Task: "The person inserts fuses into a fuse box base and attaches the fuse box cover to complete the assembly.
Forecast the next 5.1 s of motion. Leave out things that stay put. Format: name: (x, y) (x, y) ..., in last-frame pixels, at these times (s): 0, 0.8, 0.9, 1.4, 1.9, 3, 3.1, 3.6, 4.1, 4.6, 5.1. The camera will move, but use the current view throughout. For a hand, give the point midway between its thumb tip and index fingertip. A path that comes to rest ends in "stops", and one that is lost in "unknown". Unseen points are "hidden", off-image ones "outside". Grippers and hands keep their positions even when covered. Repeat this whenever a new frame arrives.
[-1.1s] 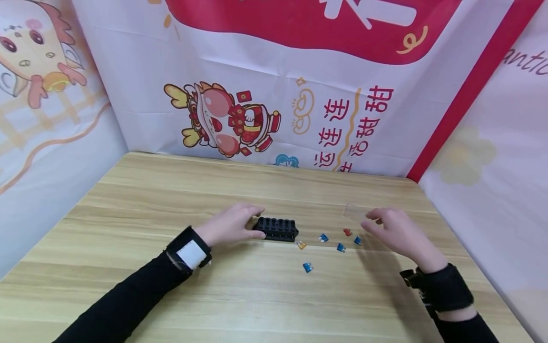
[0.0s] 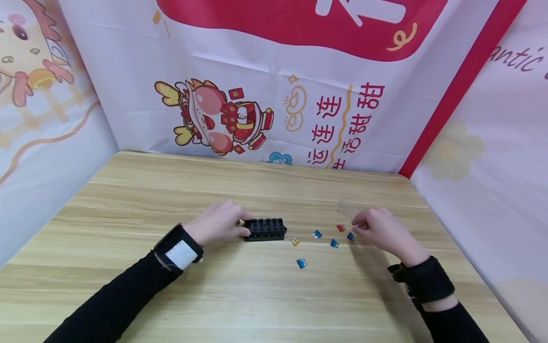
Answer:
blue blade fuse: (351, 236) (351, 238) (351, 238) (353, 233) (353, 234) (352, 233) (352, 233) (351, 230) (349, 229) (340, 226) (337, 227)
right hand: (348, 227) (346, 231) (347, 233) (348, 237) (345, 239) (344, 237) (344, 238) (343, 232) (339, 231) (333, 230) (330, 230)

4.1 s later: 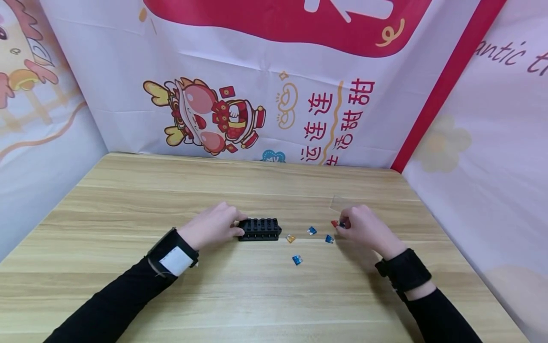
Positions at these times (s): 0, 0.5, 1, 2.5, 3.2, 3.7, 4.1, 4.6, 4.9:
blue blade fuse: (342, 225) (334, 222) (331, 223) (326, 215) (289, 215) (277, 216) (275, 219) stops
right hand: (333, 227) (327, 226) (325, 227) (322, 216) (284, 216) (272, 217) (270, 220) stops

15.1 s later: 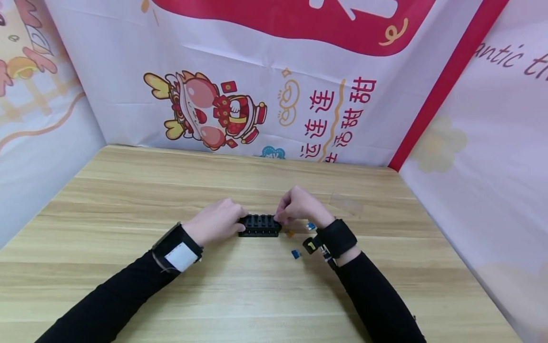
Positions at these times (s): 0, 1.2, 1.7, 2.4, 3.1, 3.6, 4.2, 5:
right hand: (274, 218) (274, 218) (274, 219) (278, 215) (290, 210) (291, 233) (295, 252) (297, 255)

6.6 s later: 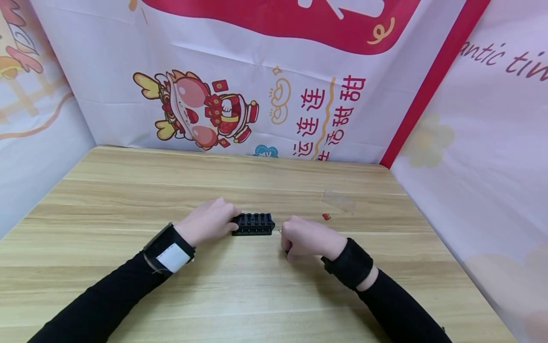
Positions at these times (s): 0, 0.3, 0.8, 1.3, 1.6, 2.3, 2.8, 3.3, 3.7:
blue blade fuse: (287, 252) (286, 252) (287, 252) (288, 242) (286, 236) (282, 229) (281, 225) (281, 220) (281, 217)
right hand: (287, 254) (287, 252) (288, 248) (290, 236) (288, 235) (280, 231) (279, 228) (278, 222) (277, 219)

